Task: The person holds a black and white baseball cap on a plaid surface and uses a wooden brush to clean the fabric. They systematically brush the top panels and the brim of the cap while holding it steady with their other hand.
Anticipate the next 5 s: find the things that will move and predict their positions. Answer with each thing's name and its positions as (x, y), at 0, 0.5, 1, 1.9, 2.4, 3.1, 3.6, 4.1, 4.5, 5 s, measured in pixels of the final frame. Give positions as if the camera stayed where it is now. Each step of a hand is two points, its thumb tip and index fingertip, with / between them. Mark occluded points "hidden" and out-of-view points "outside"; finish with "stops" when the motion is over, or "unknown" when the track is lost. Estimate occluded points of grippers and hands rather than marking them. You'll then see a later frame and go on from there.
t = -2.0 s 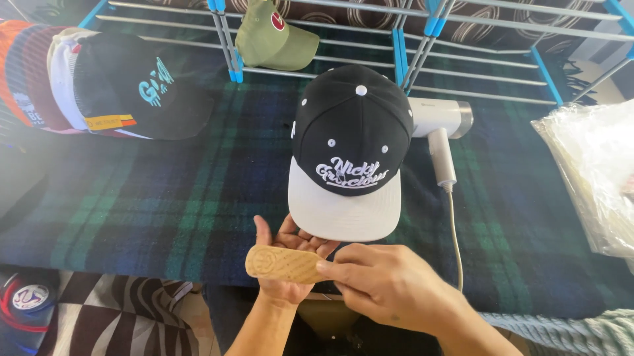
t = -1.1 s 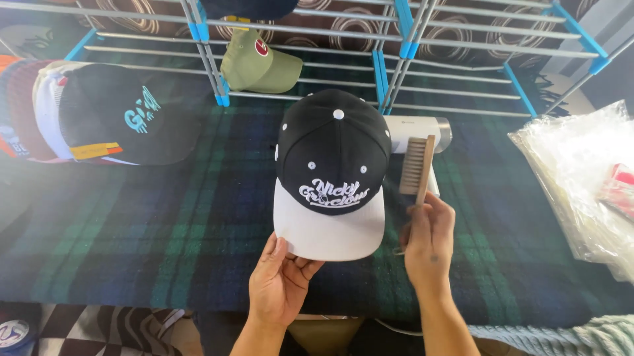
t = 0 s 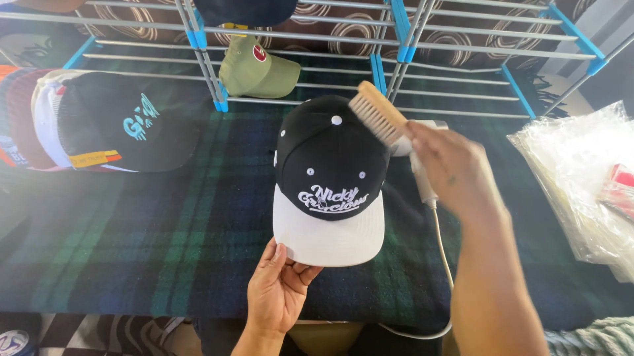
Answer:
wooden brush: (380, 113) (378, 121) (402, 152) (389, 90) (370, 92) (385, 131) (397, 162) (429, 136) (339, 94) (361, 98)
right hand: (416, 144)/(410, 127) (405, 156)/(395, 145) (407, 180)/(406, 175) (425, 126)/(418, 112) (416, 127)/(390, 126) (397, 124)/(379, 122) (409, 189)/(409, 174) (440, 176)/(430, 179) (383, 100)/(368, 90) (389, 108)/(381, 111)

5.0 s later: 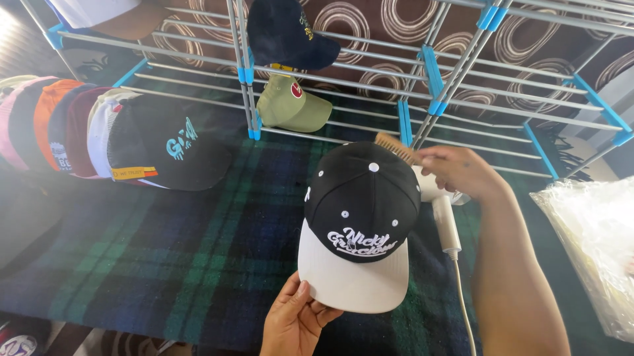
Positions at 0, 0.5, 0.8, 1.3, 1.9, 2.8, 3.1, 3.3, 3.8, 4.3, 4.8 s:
wooden brush: (396, 148) (436, 119) (354, 152) (389, 155) (324, 127) (367, 150) (293, 200) (304, 161) (302, 198) (358, 148) (333, 134)
left hand: (305, 284)/(313, 265) (276, 265)/(269, 235) (371, 223)/(337, 160) (358, 151)/(377, 137) (289, 137)/(311, 139) (317, 164)/(352, 138) (267, 203)/(282, 184) (283, 194)/(284, 170) (288, 234)/(279, 208) (316, 162)/(344, 141) (294, 160)/(308, 136)
right hand: (423, 161)/(413, 162) (461, 174)/(459, 149) (363, 233)/(373, 216) (407, 273)/(401, 256) (448, 262)/(442, 254) (410, 243)/(412, 228) (409, 246)/(413, 228) (407, 247)/(413, 230) (403, 250)/(414, 227) (406, 250)/(412, 231) (408, 244)/(420, 217)

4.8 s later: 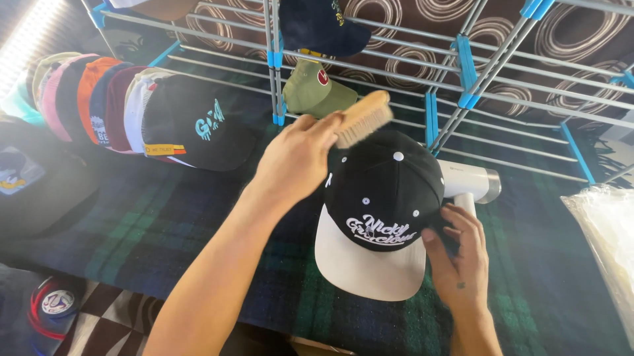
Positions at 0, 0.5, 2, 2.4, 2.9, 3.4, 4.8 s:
wooden brush: (362, 119) (348, 124) (333, 116) (329, 128) (373, 125) (370, 140) (349, 136)
left hand: (321, 143)/(335, 120) (314, 144)/(329, 128) (297, 153)/(315, 121) (294, 166)/(307, 130) (318, 149)/(347, 124) (301, 156)/(345, 129) (307, 141)/(330, 125)
right hand: (429, 233)/(445, 207) (426, 124)/(410, 129) (506, 175)/(491, 170) (505, 188)/(497, 176) (481, 201)/(477, 185) (482, 211)/(480, 194) (461, 222)/(458, 204)

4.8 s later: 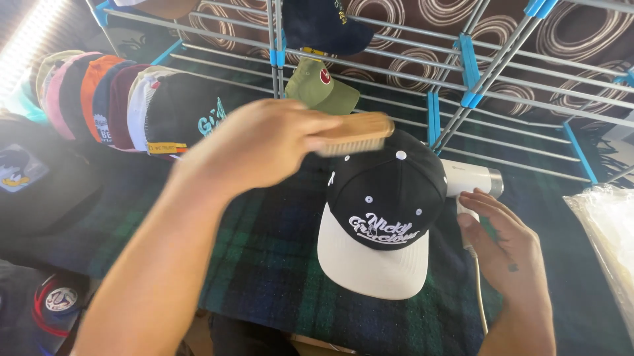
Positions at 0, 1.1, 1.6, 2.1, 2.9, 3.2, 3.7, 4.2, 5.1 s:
wooden brush: (355, 133) (377, 145) (396, 133) (381, 144) (389, 147) (303, 150) (310, 205) (307, 206) (359, 127)
left hand: (313, 138)/(335, 122) (331, 154)/(352, 136) (360, 167)/(376, 143) (348, 171)/(366, 139) (356, 183)/(361, 156) (272, 195)/(285, 174) (298, 229)/(300, 204) (300, 236)/(296, 213) (317, 157)/(336, 136)
right hand: (465, 221)/(463, 203) (464, 232)/(462, 213) (456, 229)/(454, 213) (458, 233)/(458, 214) (449, 232)/(448, 213) (460, 233)/(460, 215) (443, 232)/(445, 209) (421, 224)/(443, 188) (420, 225)/(443, 188)

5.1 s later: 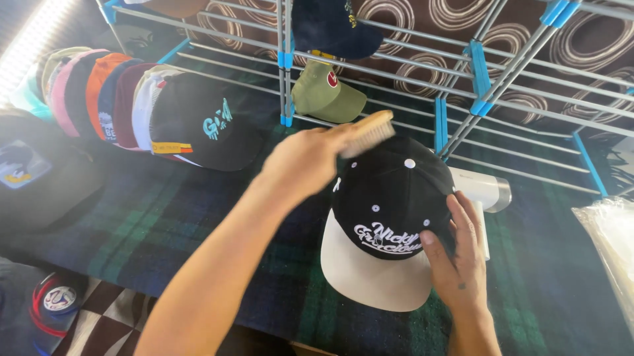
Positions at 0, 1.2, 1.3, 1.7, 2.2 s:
wooden brush: (366, 133) (366, 121) (404, 144) (351, 134) (401, 75)
left hand: (322, 162)/(342, 141) (326, 151)/(353, 125) (356, 156)/(387, 132) (322, 136)/(339, 145) (376, 107)/(372, 94)
right hand: (426, 235)/(450, 198) (427, 236)/(450, 199) (426, 236)/(450, 199) (426, 235)/(449, 197) (466, 192)/(472, 170)

